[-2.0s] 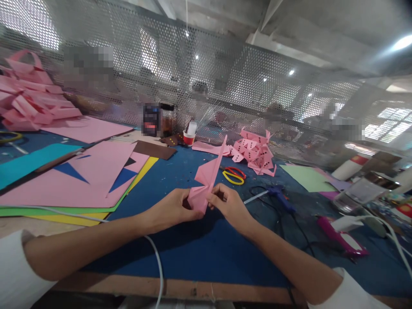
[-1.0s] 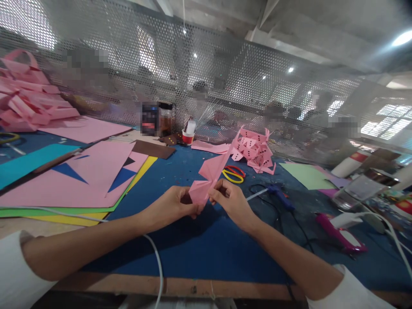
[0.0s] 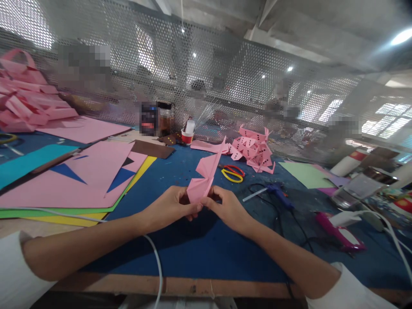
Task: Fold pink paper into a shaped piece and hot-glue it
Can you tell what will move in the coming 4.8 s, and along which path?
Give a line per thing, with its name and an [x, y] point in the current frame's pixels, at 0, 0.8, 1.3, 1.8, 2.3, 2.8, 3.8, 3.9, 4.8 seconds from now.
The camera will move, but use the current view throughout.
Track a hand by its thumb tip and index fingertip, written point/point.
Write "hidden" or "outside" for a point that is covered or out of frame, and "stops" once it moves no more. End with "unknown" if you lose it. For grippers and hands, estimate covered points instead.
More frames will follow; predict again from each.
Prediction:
right hand: [201, 199]/[202, 202] [203, 196]/[207, 205] [206, 191]/[209, 202] [211, 186]/[212, 200] [215, 182]/[216, 197] [206, 190]/[207, 201] [202, 197]/[205, 201] [201, 199]/[204, 203] [202, 198]/[203, 204]

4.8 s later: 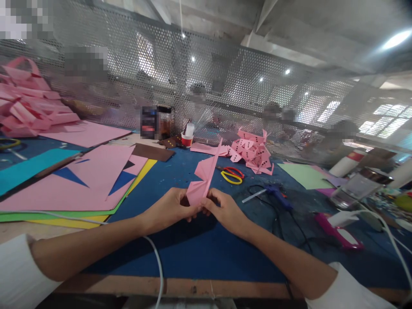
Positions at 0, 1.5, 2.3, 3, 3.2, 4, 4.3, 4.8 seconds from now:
folded pink paper glasses: [203, 180] [207, 189] [213, 180] [216, 175] [214, 175] [212, 175] [208, 177] [199, 172]
left hand: [206, 207]/[201, 212] [208, 217]/[200, 219] [204, 201]/[198, 205] [199, 192]/[194, 195] [197, 191]/[191, 195] [195, 183]/[190, 188] [198, 188]/[196, 188] [191, 177]/[189, 180]
right hand: [202, 200]/[203, 206] [213, 185]/[214, 198] [220, 179]/[219, 186] [221, 177]/[221, 189] [222, 177]/[222, 189] [221, 177]/[217, 190] [215, 181]/[213, 193] [216, 183]/[214, 188]

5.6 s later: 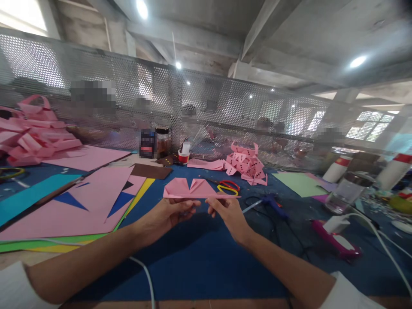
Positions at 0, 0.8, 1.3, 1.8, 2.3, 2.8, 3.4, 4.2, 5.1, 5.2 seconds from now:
folded pink paper glasses: [190, 190] [188, 191] [187, 190] [189, 190] [192, 191] [193, 192] [196, 195] [197, 195] [192, 191] [192, 192]
left hand: [194, 203]/[196, 200] [191, 199]/[191, 207] [196, 206]/[193, 209] [195, 207]/[194, 209] [195, 210]/[197, 208] [197, 214]/[196, 211] [198, 219]/[194, 217] [199, 216]/[197, 216] [196, 207]/[193, 214] [197, 209]/[195, 215]
right hand: [209, 197]/[207, 205] [203, 217]/[199, 210] [202, 218]/[196, 213] [205, 215]/[200, 208] [203, 219]/[197, 214] [202, 220]/[196, 215] [200, 221]/[197, 218] [199, 219]/[201, 215] [198, 213]/[200, 211] [196, 217]/[196, 213]

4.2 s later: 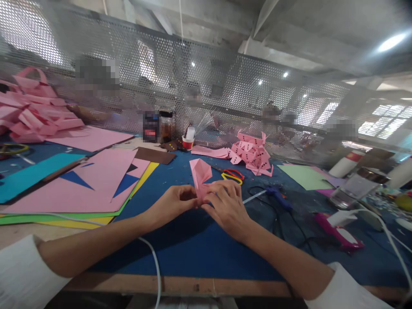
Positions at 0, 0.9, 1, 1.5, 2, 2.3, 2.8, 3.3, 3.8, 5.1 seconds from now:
left hand: [203, 202]/[201, 202] [201, 193]/[198, 199] [201, 195]/[199, 200] [203, 198]/[202, 203] [203, 201]/[201, 205] [202, 196]/[200, 200] [202, 195]/[197, 201] [201, 194]/[197, 201] [201, 194]/[197, 201] [203, 201]/[199, 205]
right hand: [203, 204]/[206, 201] [203, 199]/[204, 197] [201, 202]/[200, 198] [200, 204]/[198, 204] [202, 205]/[199, 209] [201, 205]/[201, 211] [200, 206]/[196, 207] [201, 201]/[198, 210] stops

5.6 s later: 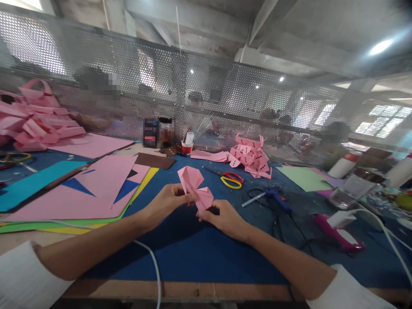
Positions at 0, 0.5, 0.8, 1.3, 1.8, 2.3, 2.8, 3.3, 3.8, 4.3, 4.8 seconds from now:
folded pink paper glasses: [196, 189] [197, 187] [196, 188] [196, 189] [196, 190] [196, 187] [201, 185] [197, 186] [201, 201] [203, 193] [203, 193]
left hand: [199, 195]/[195, 201] [196, 189]/[194, 197] [196, 189]/[193, 197] [194, 187]/[193, 193] [194, 186]/[192, 194] [194, 184]/[192, 191] [199, 196]/[200, 195] [195, 194]/[200, 192] [196, 202]/[201, 201] [189, 193]/[195, 190] [190, 189]/[195, 188]
right hand: [199, 213]/[198, 219] [199, 210]/[199, 215] [200, 208]/[198, 215] [200, 208]/[197, 216] [202, 205]/[199, 215] [205, 200]/[199, 211] [204, 201]/[202, 211] [203, 207]/[199, 203] [208, 195]/[200, 197] [225, 188]/[219, 189] [214, 197]/[211, 196]

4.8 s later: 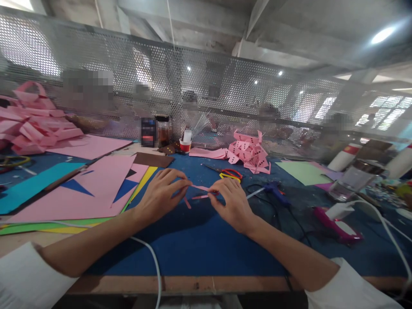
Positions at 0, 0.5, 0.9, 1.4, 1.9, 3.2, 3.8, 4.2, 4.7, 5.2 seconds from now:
folded pink paper glasses: [201, 190] [200, 194] [201, 196] [204, 201] [205, 226] [202, 199] [204, 201] [204, 200] [205, 200] [203, 188]
left hand: [187, 186]/[192, 185] [190, 190]/[195, 189] [193, 194]/[198, 189] [192, 186]/[196, 187] [197, 197]/[204, 190] [191, 187]/[189, 189] [192, 191]/[189, 198] [190, 192]/[190, 198] [191, 190]/[187, 197] [188, 183]/[186, 187]
right hand: [212, 193]/[209, 193] [211, 196]/[209, 195] [214, 194]/[211, 194] [216, 190]/[212, 190] [207, 204]/[200, 207] [211, 193]/[212, 197] [211, 194]/[212, 196] [211, 193]/[213, 196] [212, 192]/[213, 195] [271, 182]/[275, 184]

